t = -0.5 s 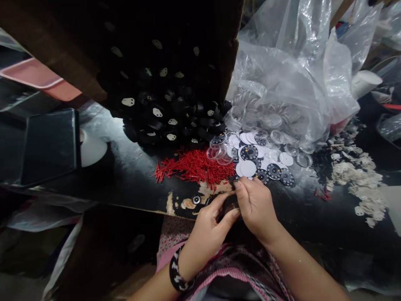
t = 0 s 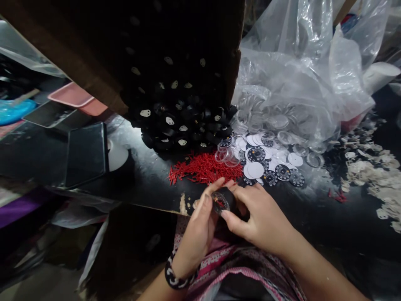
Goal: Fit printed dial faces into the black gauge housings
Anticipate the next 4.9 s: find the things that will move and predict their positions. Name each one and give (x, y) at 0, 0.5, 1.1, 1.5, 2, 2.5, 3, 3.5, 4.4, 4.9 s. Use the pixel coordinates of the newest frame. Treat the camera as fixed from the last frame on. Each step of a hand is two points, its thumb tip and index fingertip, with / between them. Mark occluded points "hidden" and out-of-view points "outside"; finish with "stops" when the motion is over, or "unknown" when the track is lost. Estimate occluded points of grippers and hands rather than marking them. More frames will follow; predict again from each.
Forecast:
black gauge housing: (222, 201) (220, 215) hidden hidden hidden hidden hidden hidden hidden hidden
black gauge housing: hidden hidden hidden (186, 153) (202, 168) (219, 182) (235, 191) (239, 196) (211, 197) (216, 194)
printed dial face: hidden hidden hidden hidden (252, 168) (240, 187) (240, 195) (241, 198) (211, 196) (216, 194)
left hand: (208, 189)/(222, 182) (202, 189)/(216, 204) (184, 150)/(181, 134) (194, 164)/(184, 142) unknown
right hand: (222, 212)/(230, 209) (214, 222)/(223, 226) (220, 211)/(225, 223) (228, 204)/(221, 186) (257, 172)/(257, 161) (242, 193)/(235, 185) (247, 187)/(238, 182) (248, 189)/(245, 190) (235, 183)/(237, 185) (234, 196)/(235, 197)

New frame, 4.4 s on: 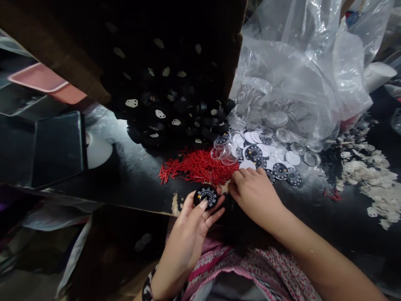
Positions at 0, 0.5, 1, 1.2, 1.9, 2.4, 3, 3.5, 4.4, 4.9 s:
black gauge housing: (206, 198) (211, 196) (225, 191) (226, 193) (227, 193) (236, 190) (234, 183) (233, 197) (186, 237) hidden
printed dial face: (206, 197) (212, 196) (226, 191) (227, 193) (228, 194) (236, 193) (235, 183) hidden hidden hidden
red gauge needle: hidden (227, 198) (227, 195) (229, 198) (229, 194) (231, 188) (234, 182) hidden hidden hidden
left hand: (209, 198)/(208, 191) (209, 195)/(212, 185) (227, 196)/(225, 183) (229, 199)/(227, 187) (229, 200)/(228, 181) (234, 194)/(234, 182) (225, 183)/(232, 178) (240, 199)/(240, 183) (191, 236)/(194, 217) (151, 153)/(150, 139)
right hand: (232, 183)/(233, 185) (231, 197)/(232, 199) (234, 196)/(234, 203) (236, 199)/(235, 207) (238, 199)/(235, 199) (246, 189)/(245, 192) (267, 163)/(259, 150) (241, 175)/(239, 189) (242, 197)/(240, 204) (231, 203)/(230, 211)

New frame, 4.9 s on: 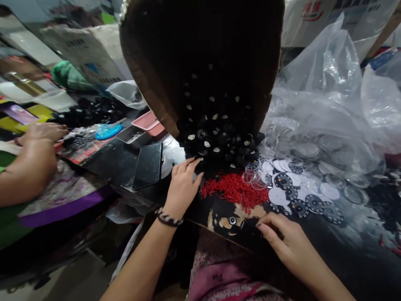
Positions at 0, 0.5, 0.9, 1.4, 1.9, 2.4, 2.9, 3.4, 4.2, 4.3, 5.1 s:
black gauge housing: hidden (250, 214) (248, 219) (243, 211) (243, 211) (261, 223) (257, 241) (229, 223) (243, 212) (251, 214) (254, 220)
printed dial face: (277, 196) (277, 196) (277, 194) (262, 220) (266, 220) (264, 225) (259, 243) (230, 223) (244, 211) (252, 213) (257, 218)
left hand: (200, 174)/(199, 164) (244, 226)/(248, 206) (248, 219)/(245, 208) (232, 203)/(242, 199) (233, 207)/(243, 201) (257, 222)/(260, 211) (260, 242)/(260, 228) (229, 222)/(228, 212) (243, 215)/(238, 198) (251, 218)/(249, 204) (255, 227)/(256, 212)
right hand: (262, 226)/(260, 235) (252, 213)/(253, 210) (279, 202)/(278, 185) (266, 223)/(261, 219) (272, 215)/(267, 207) (269, 217)/(265, 216) (269, 238)/(259, 227) (251, 215)/(252, 217) (258, 222)/(258, 227) (260, 221)/(259, 227) (263, 228)/(270, 242)

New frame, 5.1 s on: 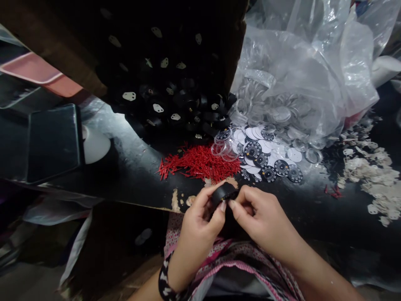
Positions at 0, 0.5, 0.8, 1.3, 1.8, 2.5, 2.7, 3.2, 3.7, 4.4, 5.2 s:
black gauge housing: (224, 194) (229, 192) (231, 188) (230, 183) (232, 200) hidden hidden hidden hidden hidden hidden
black gauge housing: hidden hidden hidden hidden hidden hidden hidden (161, 148) (222, 191) (226, 183) (219, 206)
printed dial face: (227, 191) (230, 194) (233, 190) (230, 183) hidden hidden hidden hidden hidden hidden hidden
printed dial face: hidden hidden hidden hidden hidden hidden hidden hidden (254, 149) (230, 184) (220, 207)
left hand: (225, 201)/(226, 186) (225, 192)/(227, 184) (228, 190)/(228, 179) (218, 182)/(229, 178) (243, 204)/(242, 186) (144, 232)/(142, 215) (179, 173)/(179, 157) (185, 154)/(168, 133) (219, 191)/(221, 179) (220, 183)/(224, 172) (222, 208)/(222, 193)
right hand: (233, 201)/(240, 214) (235, 191)/(235, 195) (249, 172)/(246, 173) (248, 172)/(237, 163) (235, 177)/(239, 193) (225, 186)/(223, 197) (219, 192)/(218, 203) (227, 186)/(222, 190) (250, 158)/(251, 146) (240, 176)/(236, 176) (237, 198)/(229, 193)

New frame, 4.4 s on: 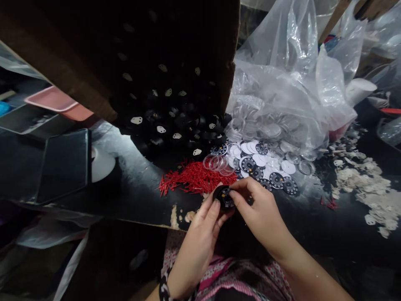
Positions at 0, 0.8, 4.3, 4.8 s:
black gauge housing: (224, 197) (218, 221) hidden hidden
printed dial face: (227, 198) (219, 222) hidden hidden
left hand: (217, 198)/(222, 186) (221, 223)/(220, 208) unknown
right hand: (236, 191)/(233, 190) (234, 212)/(227, 207) unknown

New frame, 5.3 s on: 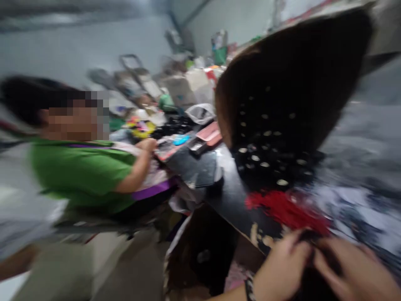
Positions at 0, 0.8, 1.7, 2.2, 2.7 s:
black gauge housing: (310, 244) (326, 241) (327, 247) hidden hidden
left hand: (311, 242)/(322, 234) (316, 232)/(319, 232) (330, 250)/(330, 237) unknown
right hand: (322, 252)/(312, 252) outside (341, 220)/(335, 244) unknown

